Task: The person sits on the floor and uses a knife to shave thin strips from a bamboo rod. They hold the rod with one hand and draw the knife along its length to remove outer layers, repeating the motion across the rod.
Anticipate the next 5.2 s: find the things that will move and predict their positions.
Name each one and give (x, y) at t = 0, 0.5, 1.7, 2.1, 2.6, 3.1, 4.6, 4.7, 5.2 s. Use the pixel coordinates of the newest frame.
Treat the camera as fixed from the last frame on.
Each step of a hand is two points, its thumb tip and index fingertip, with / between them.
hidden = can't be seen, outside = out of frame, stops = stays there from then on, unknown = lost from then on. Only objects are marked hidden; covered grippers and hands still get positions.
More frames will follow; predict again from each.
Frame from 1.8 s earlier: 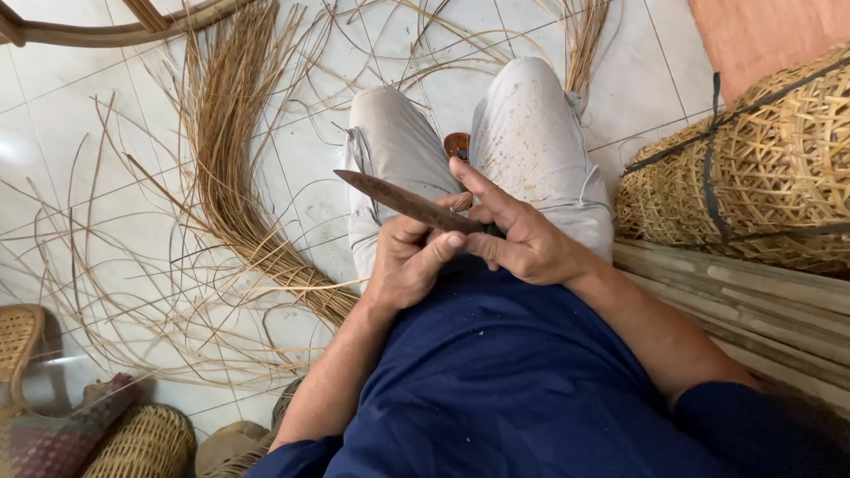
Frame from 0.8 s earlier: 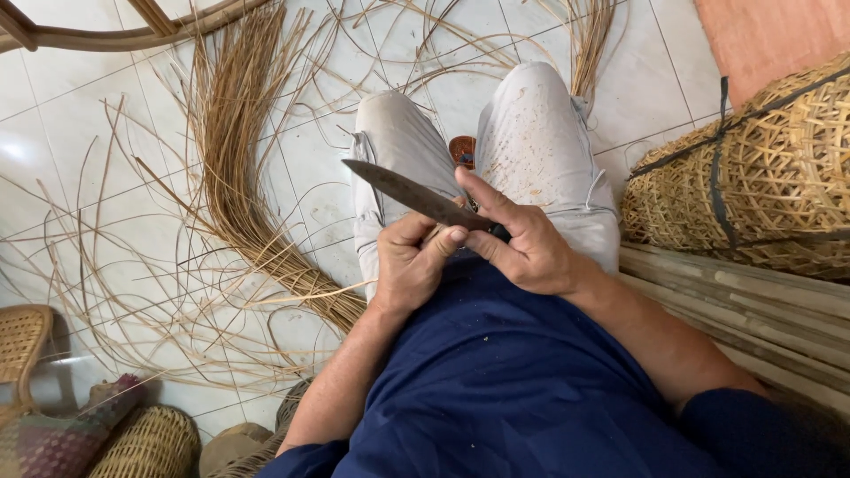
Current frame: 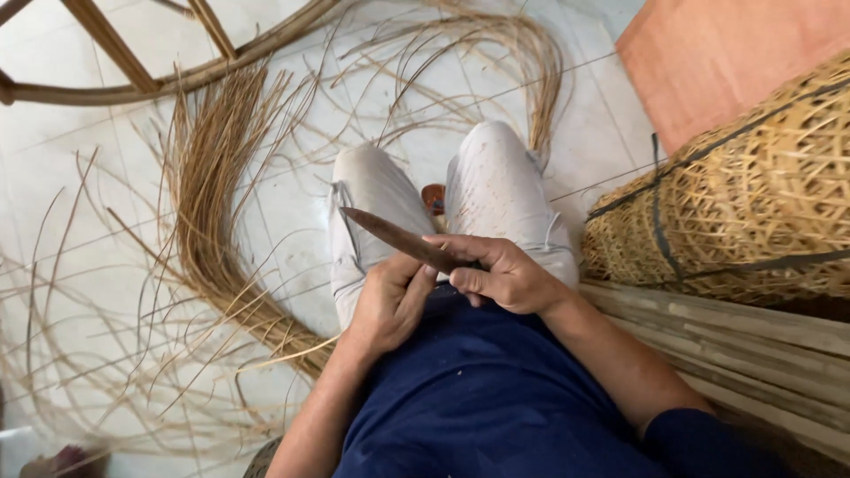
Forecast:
knife with black handle: (428, 254) (428, 259) (440, 258) (545, 203) (428, 249) (420, 252) (557, 222) (456, 232) (561, 201)
thin bamboo strip: (436, 266) (441, 257) (441, 254) (430, 233) (451, 233) (447, 237) (398, 219) (433, 200) (436, 232)
left hand: (434, 258)/(444, 274) (435, 262)/(438, 276) (431, 269)/(436, 279) (408, 261)/(418, 266) (443, 240)/(451, 260) (460, 269)/(456, 279) (376, 248)/(392, 249) (397, 247)/(413, 249) (398, 273)/(414, 276)
right hand: (456, 275)/(431, 238) (453, 283)/(429, 245) (460, 285)/(430, 243) (540, 195)/(514, 149) (451, 276)/(425, 222) (444, 279)/(423, 218) (570, 195)/(556, 147) (486, 252)/(466, 199) (553, 182)/(546, 122)

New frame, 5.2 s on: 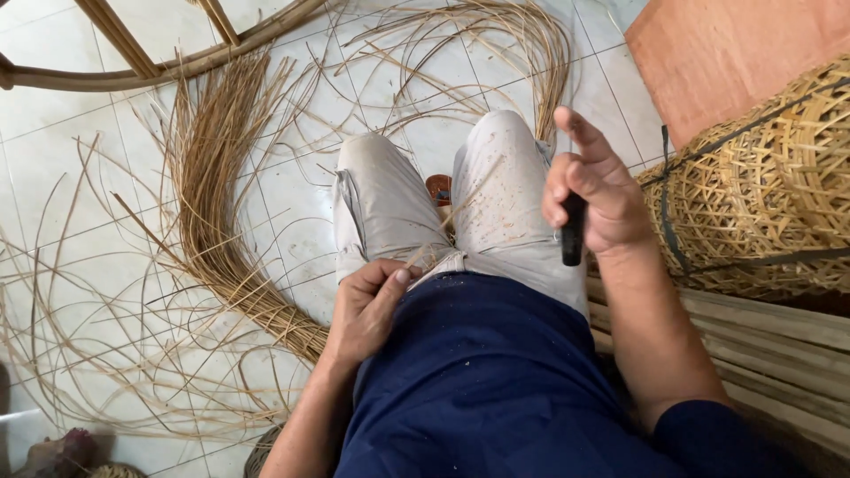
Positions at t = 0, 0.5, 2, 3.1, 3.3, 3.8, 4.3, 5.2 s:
knife with black handle: (574, 193) (442, 234) (505, 193) (456, 232) (440, 239) (427, 249) stops
thin bamboo strip: (445, 223) (447, 244) (449, 238) (442, 251) (468, 238) (460, 237) stops
left hand: (406, 264)/(422, 268) (435, 249)/(449, 257) (415, 274)/(427, 286) (420, 294)/(414, 252) (463, 274)/(456, 228) (461, 259)/(467, 266) (458, 258)/(463, 255) (449, 260)/(446, 264)
right hand: (567, 173)/(561, 111) (460, 256)/(433, 222) (510, 217)/(487, 167) (476, 258)/(454, 224) (463, 262)/(438, 230) (453, 269)/(426, 224) (448, 268)/(426, 214) (447, 277)/(421, 218)

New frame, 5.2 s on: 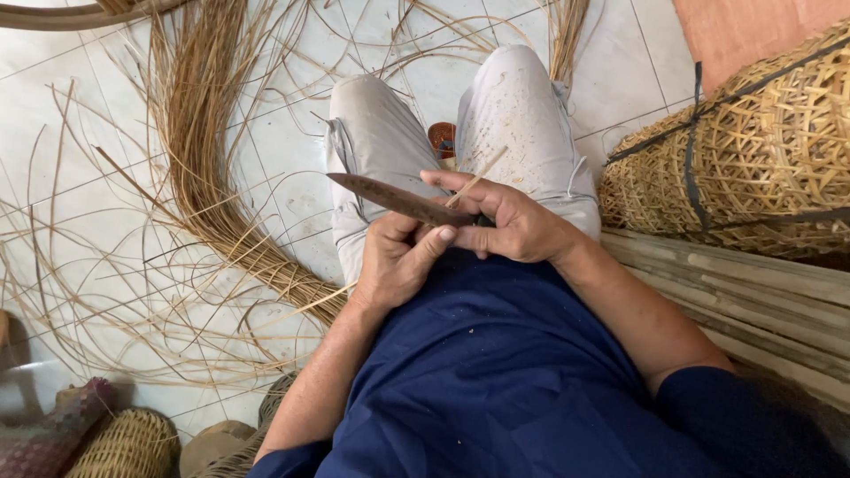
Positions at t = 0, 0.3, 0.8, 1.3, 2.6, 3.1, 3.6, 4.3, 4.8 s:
knife with black handle: (425, 210) (430, 212) (416, 213) (415, 203) (410, 192) (439, 185) (430, 208) (455, 203) (480, 191)
thin bamboo strip: (460, 195) (434, 167) (463, 197) (462, 192) (446, 190) (438, 206) (449, 190) (474, 185) (442, 183)
left hand: (453, 223)/(449, 228) (426, 210)/(435, 209) (470, 227)/(483, 224) (462, 220)/(467, 219) (445, 208)/(447, 210) (427, 223)/(440, 196) (452, 220)/(465, 207) (435, 217)/(437, 231) (421, 209)/(428, 211)
right hand: (451, 241)/(423, 176) (461, 239)/(442, 168) (452, 240)/(427, 181) (451, 232)/(429, 177) (447, 222)/(440, 180) (460, 219)/(455, 179) (459, 234)/(430, 199) (470, 222)/(440, 183) (501, 220)/(469, 162)

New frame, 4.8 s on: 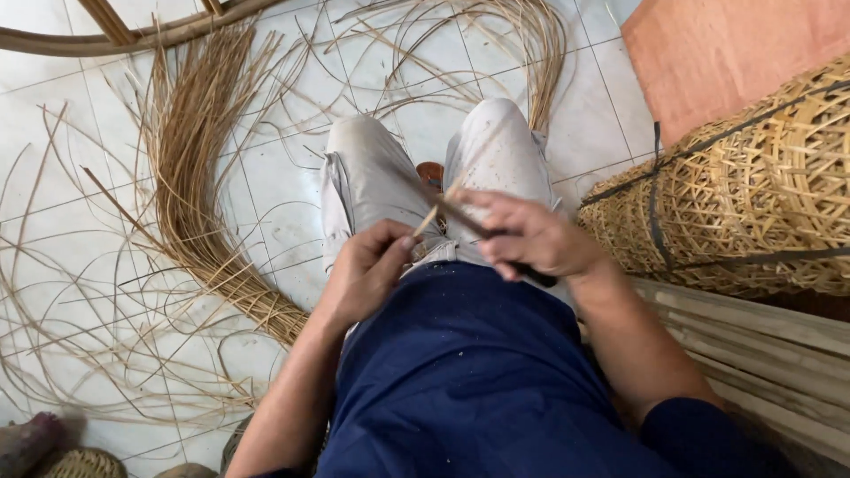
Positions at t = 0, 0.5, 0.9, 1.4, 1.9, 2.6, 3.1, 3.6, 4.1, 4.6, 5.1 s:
knife with black handle: (467, 223) (438, 222) (438, 225) (421, 235) (410, 238) (405, 237) (400, 243) (396, 248) (395, 250) (393, 248) (402, 239)
thin bamboo strip: (433, 215) (456, 209) (463, 209) (451, 217) (444, 212) stops
left hand: (412, 239)/(419, 240) (427, 241)/(434, 244) (433, 247)/(441, 255) (424, 261)/(434, 254) (435, 249)/(434, 257) (425, 257)/(421, 261) (428, 255)/(425, 260) (434, 269)/(443, 249) (435, 258)/(443, 265) (429, 255)/(434, 260) (421, 251)/(434, 252)
right hand: (486, 250)/(458, 197) (465, 248)/(439, 210) (458, 253)/(435, 210) (447, 258)/(425, 224) (435, 261)/(415, 219) (430, 260)/(410, 216) (429, 264)/(408, 216) (433, 268)/(414, 247) (429, 271)/(404, 222) (423, 268)/(406, 215) (432, 266)/(443, 222)

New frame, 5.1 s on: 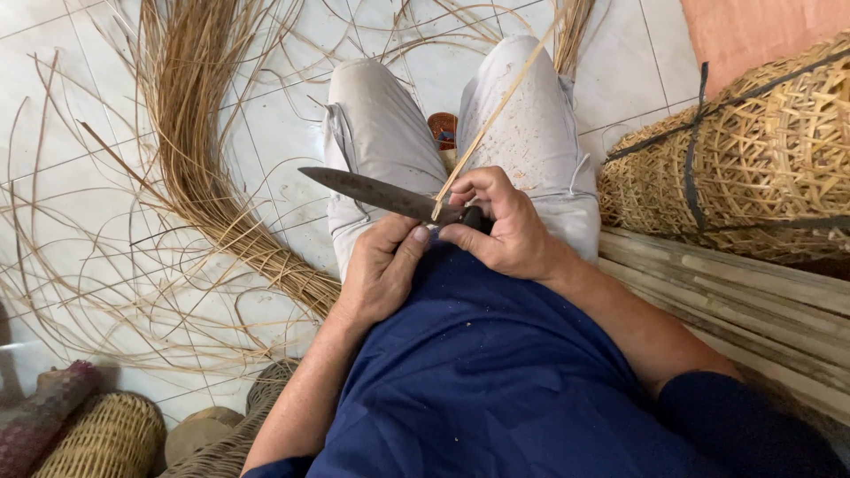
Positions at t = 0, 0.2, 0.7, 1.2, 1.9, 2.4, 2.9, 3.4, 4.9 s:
knife with black handle: (409, 203) (408, 206) (425, 202) (619, 127) (448, 188) (422, 211) (533, 184) (482, 195) (540, 129)
thin bamboo strip: (452, 179) (451, 178) (454, 177) (422, 182) (469, 175) (473, 183) (432, 163) (456, 192) (463, 174)
left hand: (430, 218)/(444, 218) (424, 223)/(439, 227) (418, 224)/(432, 207) (377, 239)/(385, 224) (424, 226)/(431, 224) (434, 214)/(444, 217) (398, 221)/(406, 220) (425, 223)/(430, 229) (406, 229)/(416, 231)
right hand: (442, 232)/(455, 184) (445, 231)/(459, 182) (458, 233)/(436, 198) (643, 98)/(623, 49) (469, 215)/(444, 178) (451, 237)/(419, 193) (526, 195)/(502, 137) (476, 195)/(460, 187) (539, 139)/(516, 99)

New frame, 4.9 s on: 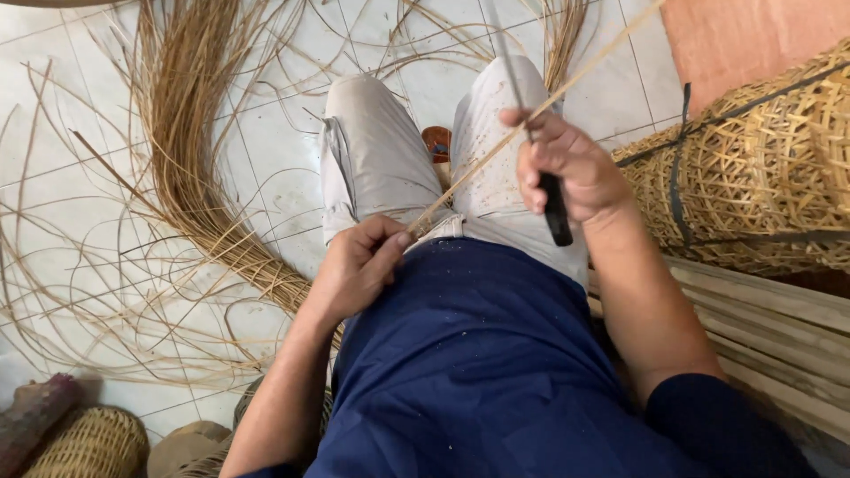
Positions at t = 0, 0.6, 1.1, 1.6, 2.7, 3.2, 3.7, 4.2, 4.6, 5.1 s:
knife with black handle: (533, 143) (551, 132) (501, 179) (451, 202) (442, 205) (494, 197) (553, 143) (512, 159) (569, 128) (552, 145)
left hand: (401, 239)/(411, 241) (403, 248)/(406, 254) (413, 249)/(410, 251) (413, 248)/(416, 254) (414, 217)/(418, 229) (401, 239)/(405, 250) (386, 243)/(389, 251) (415, 224)/(418, 234) (403, 241)/(395, 259) (405, 235)/(409, 245)
right hand: (531, 153)/(510, 114) (545, 136)/(524, 94) (494, 184)/(487, 175) (474, 226)/(443, 189) (460, 228)/(425, 186) (492, 196)/(482, 211) (546, 134)/(513, 90) (492, 187)/(464, 143) (565, 121)/(548, 74) (535, 145)/(516, 90)

